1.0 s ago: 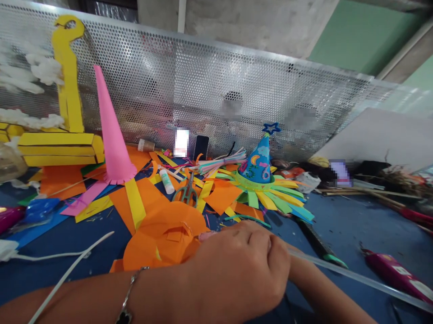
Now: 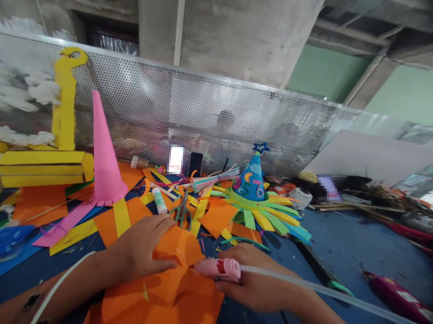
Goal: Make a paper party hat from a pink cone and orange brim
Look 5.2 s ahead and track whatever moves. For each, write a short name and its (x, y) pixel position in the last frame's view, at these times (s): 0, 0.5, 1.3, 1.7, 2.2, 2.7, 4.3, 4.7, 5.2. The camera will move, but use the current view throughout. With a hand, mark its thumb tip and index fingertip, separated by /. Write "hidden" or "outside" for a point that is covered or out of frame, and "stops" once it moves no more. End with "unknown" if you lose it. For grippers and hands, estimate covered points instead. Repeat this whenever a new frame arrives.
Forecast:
orange flower-shaped paper brim: (169, 274) (157, 288) (159, 283) (158, 281) (159, 280) (159, 271) (162, 263) stops
pink hot glue gun with glue stick: (219, 265) (218, 263) (213, 260) (214, 261) (215, 260) (215, 255) (214, 250) stops
left hand: (175, 260)/(176, 222) (168, 253)/(176, 228) (168, 251)/(172, 225) (167, 248)/(168, 224) (166, 247)/(165, 224) (167, 239)/(165, 216) (167, 234)/(162, 213) (167, 235)/(162, 214) (166, 233)/(159, 213)

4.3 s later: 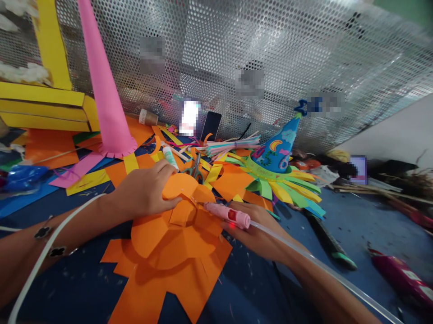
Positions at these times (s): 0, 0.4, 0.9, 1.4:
left hand: (181, 194)/(176, 174) (181, 195)/(175, 175) (179, 193)/(172, 173) (181, 191)/(166, 173)
right hand: (223, 221)/(209, 207) (221, 221)/(213, 213) (222, 221)/(210, 207) (222, 220)/(221, 219)

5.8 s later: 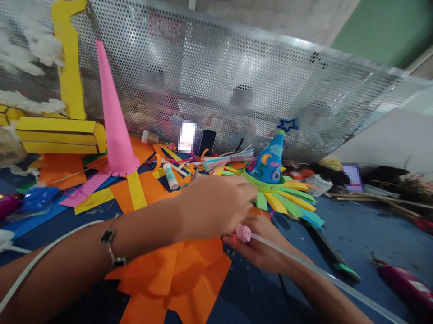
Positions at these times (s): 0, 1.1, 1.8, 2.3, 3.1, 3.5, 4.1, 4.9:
orange flower-shaped paper brim: (176, 257) (176, 248) (197, 253) (200, 254) (200, 260) (199, 260) (199, 257) (199, 256)
pink hot glue gun with glue stick: hidden (233, 227) (238, 223) (230, 229) (226, 232) stops
left hand: (244, 205)/(245, 204) (200, 203)/(204, 206) (197, 201)/(194, 202) (192, 202)/(188, 205) (190, 203)/(187, 206) (189, 203)/(186, 206) (186, 205)/(181, 206) (179, 208)/(173, 209)

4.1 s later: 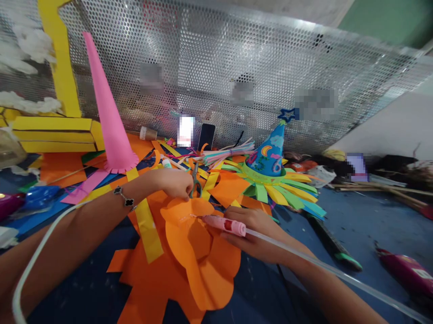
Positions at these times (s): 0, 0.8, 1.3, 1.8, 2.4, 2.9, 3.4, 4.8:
orange flower-shaped paper brim: (200, 249) (200, 248) (201, 245) (202, 245) (199, 246) (199, 244) (205, 249) (210, 255)
left hand: (186, 199)/(181, 200) (179, 202)/(173, 203) (191, 198)/(192, 199) (188, 202)/(192, 200) (181, 206)/(185, 200) (203, 204)/(209, 207) (201, 204)/(204, 202) (194, 209)/(196, 205)

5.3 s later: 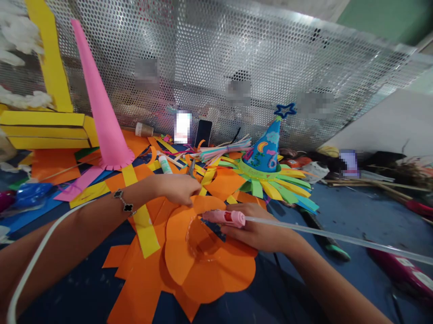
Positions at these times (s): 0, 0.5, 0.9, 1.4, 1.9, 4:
orange flower-shaped paper brim: (206, 248) (207, 248) (201, 248) (200, 249) (198, 248) (192, 244)
left hand: (190, 205)/(192, 201) (189, 207)/(190, 201) (185, 207)/(186, 201) (184, 207)/(186, 202) (183, 207)/(183, 202) (208, 192)/(204, 193)

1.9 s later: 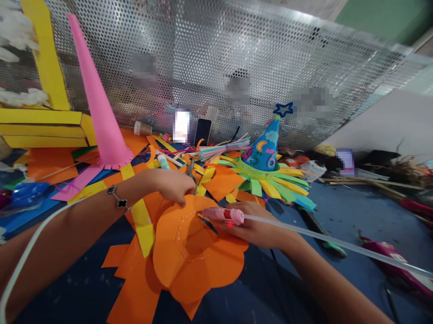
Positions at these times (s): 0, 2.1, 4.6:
left hand: (182, 205)/(183, 201) (208, 190)/(203, 191) (196, 201)/(194, 196)

